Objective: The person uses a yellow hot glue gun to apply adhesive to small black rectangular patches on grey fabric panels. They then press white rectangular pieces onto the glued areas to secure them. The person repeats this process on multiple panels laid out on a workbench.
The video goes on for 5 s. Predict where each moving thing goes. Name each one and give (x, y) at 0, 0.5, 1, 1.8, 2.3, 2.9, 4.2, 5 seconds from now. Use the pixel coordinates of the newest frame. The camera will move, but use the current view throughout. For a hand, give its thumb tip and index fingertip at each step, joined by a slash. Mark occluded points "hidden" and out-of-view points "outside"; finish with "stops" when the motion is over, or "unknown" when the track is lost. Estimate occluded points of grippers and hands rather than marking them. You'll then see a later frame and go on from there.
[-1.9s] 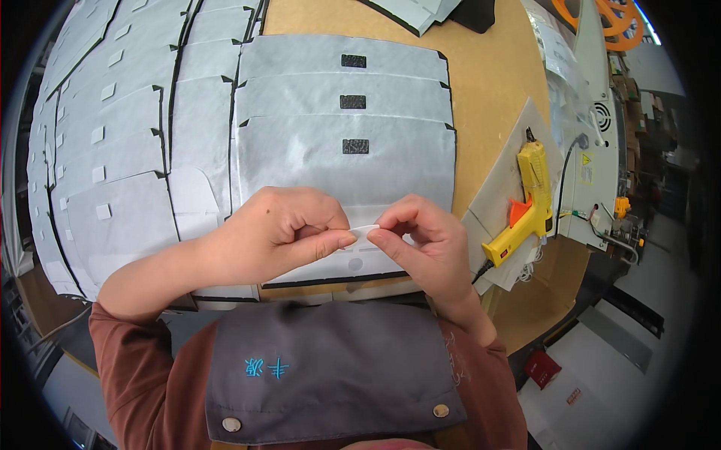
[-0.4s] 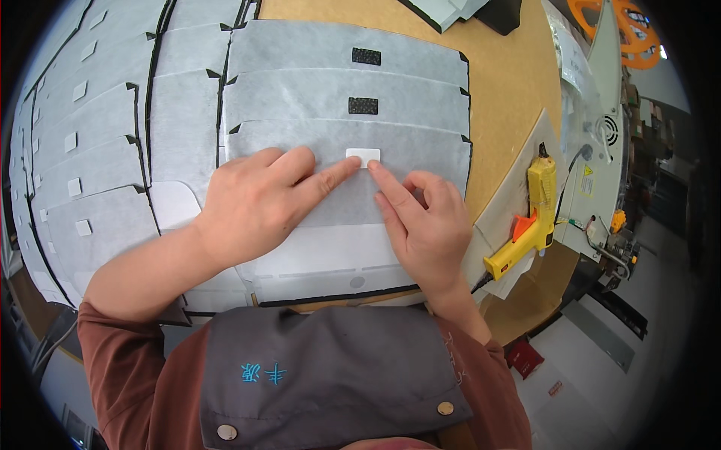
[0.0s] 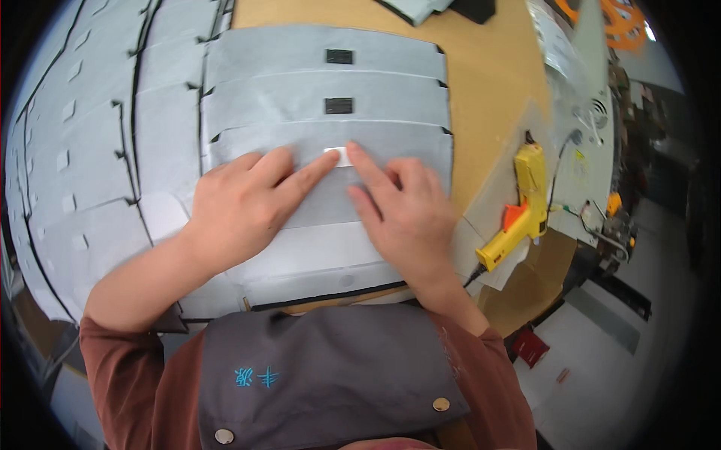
yellow hot glue gun: (530, 202) (530, 202) (524, 197) (573, 215) (626, 286) hidden (478, 152) (472, 155)
stained beige mat: (504, 197) (504, 197) (504, 197) (503, 189) (504, 136) (521, 102) stops
left hand: (293, 182)/(331, 152) (284, 176)/(325, 156) (284, 169)/(271, 170) (437, 253)/(465, 217) (495, 242)/(498, 199) (334, 384)/(342, 365) (271, 167)/(280, 136) (268, 169)/(281, 136)
right hand: (355, 192)/(353, 152) (351, 189)/(349, 154) (500, 217)/(514, 229) (546, 246)/(544, 228) (602, 304)/(613, 275) unknown

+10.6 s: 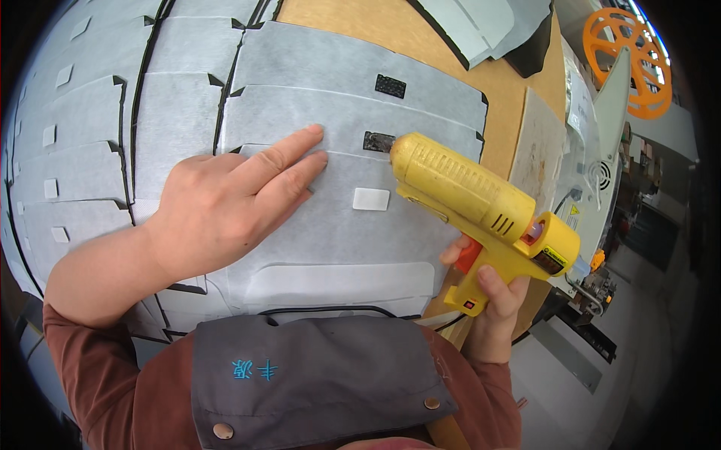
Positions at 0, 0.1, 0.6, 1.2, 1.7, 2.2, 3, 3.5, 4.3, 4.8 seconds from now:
yellow hot glue gun: (489, 214) (486, 210) (483, 224) (495, 218) (494, 225) (542, 213) (531, 221) stops
white rectangular piece: hidden hidden hidden hidden hidden hidden (320, 306) (374, 285) (372, 282) (366, 275)
bunch of white pieces: hidden hidden hidden hidden hidden hidden (275, 287) (320, 277) (321, 272) (313, 274)
left hand: (281, 190)/(310, 158) (282, 192)/(310, 158) (284, 191)/(311, 157) (282, 190)/(311, 157) (283, 189)/(311, 157) (281, 195)/(326, 127) (313, 310)/(342, 245) (366, 291)/(390, 240) (361, 286)/(385, 242) (354, 281)/(379, 247)
right hand: (481, 271)/(479, 212) (477, 270)/(477, 210) (473, 279)/(476, 220) (482, 270)/(487, 215) (482, 276)/(486, 220) (546, 241)/(523, 218) (521, 254)/(518, 261) (380, 301)/(373, 282) (385, 291)/(384, 281) (387, 285)/(378, 273)

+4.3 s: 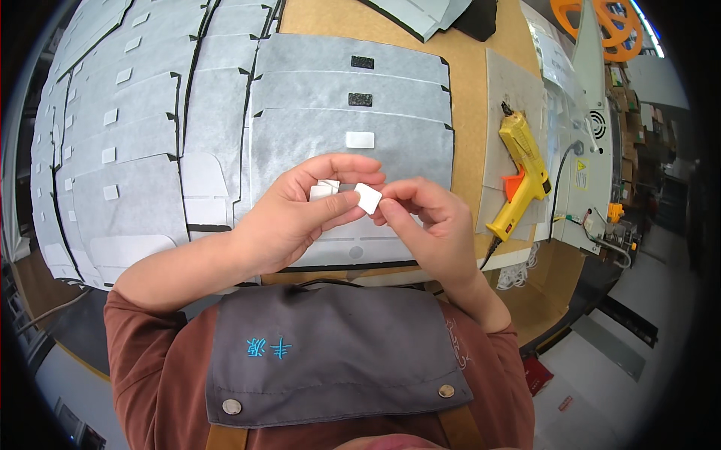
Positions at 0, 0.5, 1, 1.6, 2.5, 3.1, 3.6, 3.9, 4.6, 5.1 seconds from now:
yellow hot glue gun: (530, 171) (530, 171) (530, 171) (530, 171) (530, 171) (530, 171) (530, 171) (530, 171) (521, 166) (566, 176)
white rectangular piece: (367, 199) (362, 196) (368, 186) (356, 95) stops
left hand: (356, 197)/(373, 165) (352, 199)/(369, 170) (349, 180)/(369, 176) (326, 93)/(334, 88) (326, 120)/(352, 100) (325, 119)/(354, 99) (325, 116)/(354, 97) (318, 117)/(348, 101) (305, 105)/(334, 81) (355, 224)/(363, 226)
right hand: (380, 207)/(379, 200) (382, 204)/(374, 197) (389, 190)/(391, 188) (374, 98)/(379, 101) (380, 136)/(383, 96) (369, 142)/(374, 100) (370, 146)/(374, 102) (363, 147)/(366, 107) (495, 200)/(508, 212) (536, 212)/(542, 202)

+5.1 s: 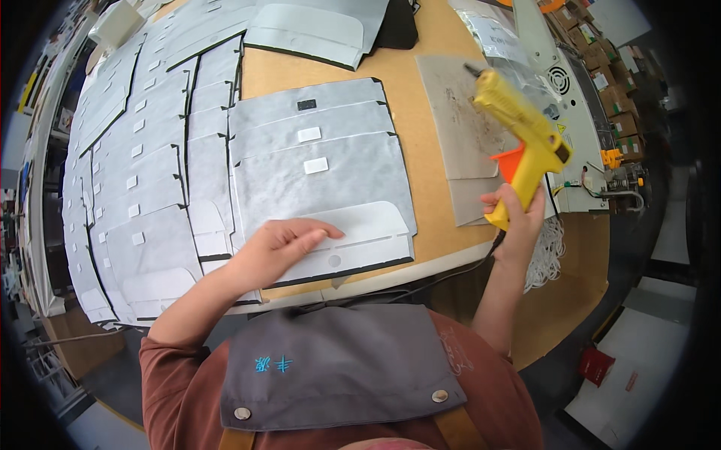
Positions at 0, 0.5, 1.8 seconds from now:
yellow hot glue gun: (533, 137) hidden (404, 109)
left hand: (323, 232)/(337, 236) (316, 309)/(324, 303) (256, 152)/(269, 123)

